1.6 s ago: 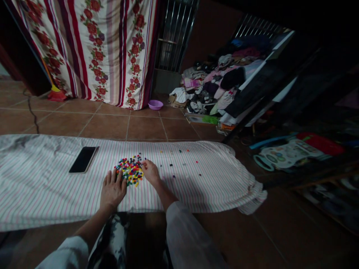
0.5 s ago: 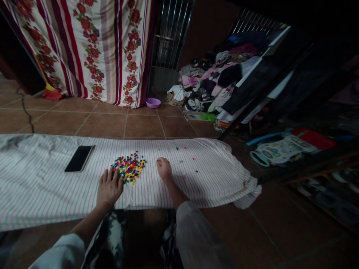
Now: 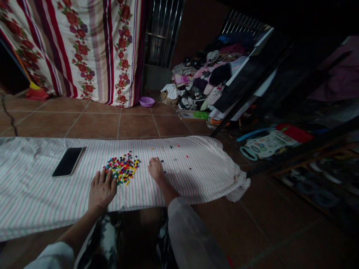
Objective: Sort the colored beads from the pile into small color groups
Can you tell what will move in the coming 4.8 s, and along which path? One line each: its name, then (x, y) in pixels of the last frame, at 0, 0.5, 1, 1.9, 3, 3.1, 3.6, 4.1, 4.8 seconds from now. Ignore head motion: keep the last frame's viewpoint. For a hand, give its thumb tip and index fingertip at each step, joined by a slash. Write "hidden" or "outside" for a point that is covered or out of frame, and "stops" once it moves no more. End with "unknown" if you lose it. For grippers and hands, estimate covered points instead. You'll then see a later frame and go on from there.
dark brown bead: hidden hidden hidden hidden hidden (131, 160) (138, 161) (163, 161) (190, 169)
right hand: (151, 165)/(148, 163) (151, 163)/(148, 162) (150, 162)/(148, 161) (151, 164)/(149, 158) (132, 162)/(130, 163) (132, 162)/(131, 163) (139, 162)/(137, 161) (165, 162)/(162, 159) (191, 171)/(189, 169)

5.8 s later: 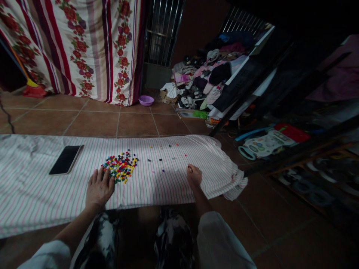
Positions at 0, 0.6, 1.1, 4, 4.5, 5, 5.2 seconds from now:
right hand: (189, 169)/(187, 166) (141, 173)/(138, 166) (137, 165)/(138, 159) stops

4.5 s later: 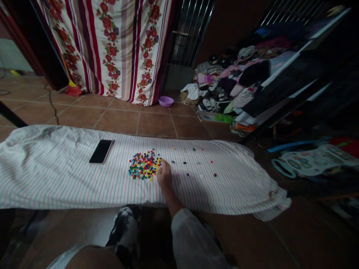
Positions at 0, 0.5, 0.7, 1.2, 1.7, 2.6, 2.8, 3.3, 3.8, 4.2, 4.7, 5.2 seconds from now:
gray-green bead: hidden hidden hidden hidden hidden (163, 162) (164, 161) (164, 162) (167, 159) (173, 159) stops

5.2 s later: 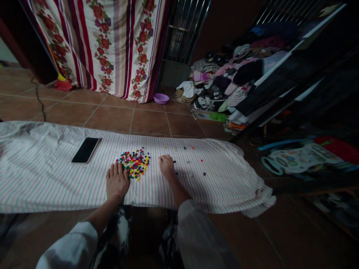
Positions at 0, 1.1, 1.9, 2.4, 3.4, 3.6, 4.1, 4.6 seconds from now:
black bead: hidden (150, 156) (163, 155) (183, 161) (175, 162) stops
right hand: (162, 162)/(159, 159) (151, 158)/(148, 157) (163, 158)/(161, 155) (184, 163)/(181, 160) (178, 165)/(175, 163) (176, 166)/(175, 160) (174, 163)/(171, 160) (175, 160)/(174, 158)

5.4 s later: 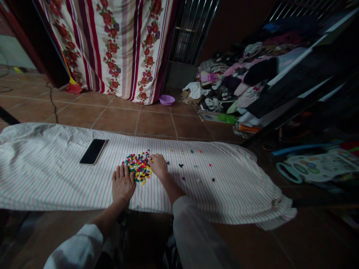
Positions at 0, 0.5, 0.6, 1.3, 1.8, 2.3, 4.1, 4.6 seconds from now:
black bead: hidden (151, 155) (152, 156) (169, 158) (183, 162) stops
right hand: (150, 160)/(150, 159) (152, 158)/(150, 156) (154, 158)/(151, 156) (171, 162)/(167, 158) (184, 164)/(182, 161) (184, 165)/(180, 163) unknown

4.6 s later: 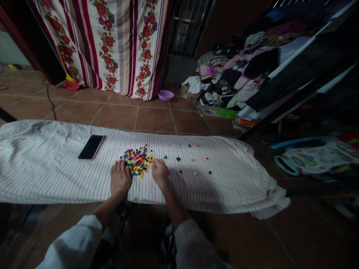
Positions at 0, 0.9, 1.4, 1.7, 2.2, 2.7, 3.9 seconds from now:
dark purple bead: hidden (154, 161) (170, 165) (183, 171) (181, 172) stops
right hand: (155, 165)/(151, 162) (154, 162)/(153, 161) (171, 168)/(168, 164) (184, 174)/(184, 169) (182, 174)/(180, 171) stops

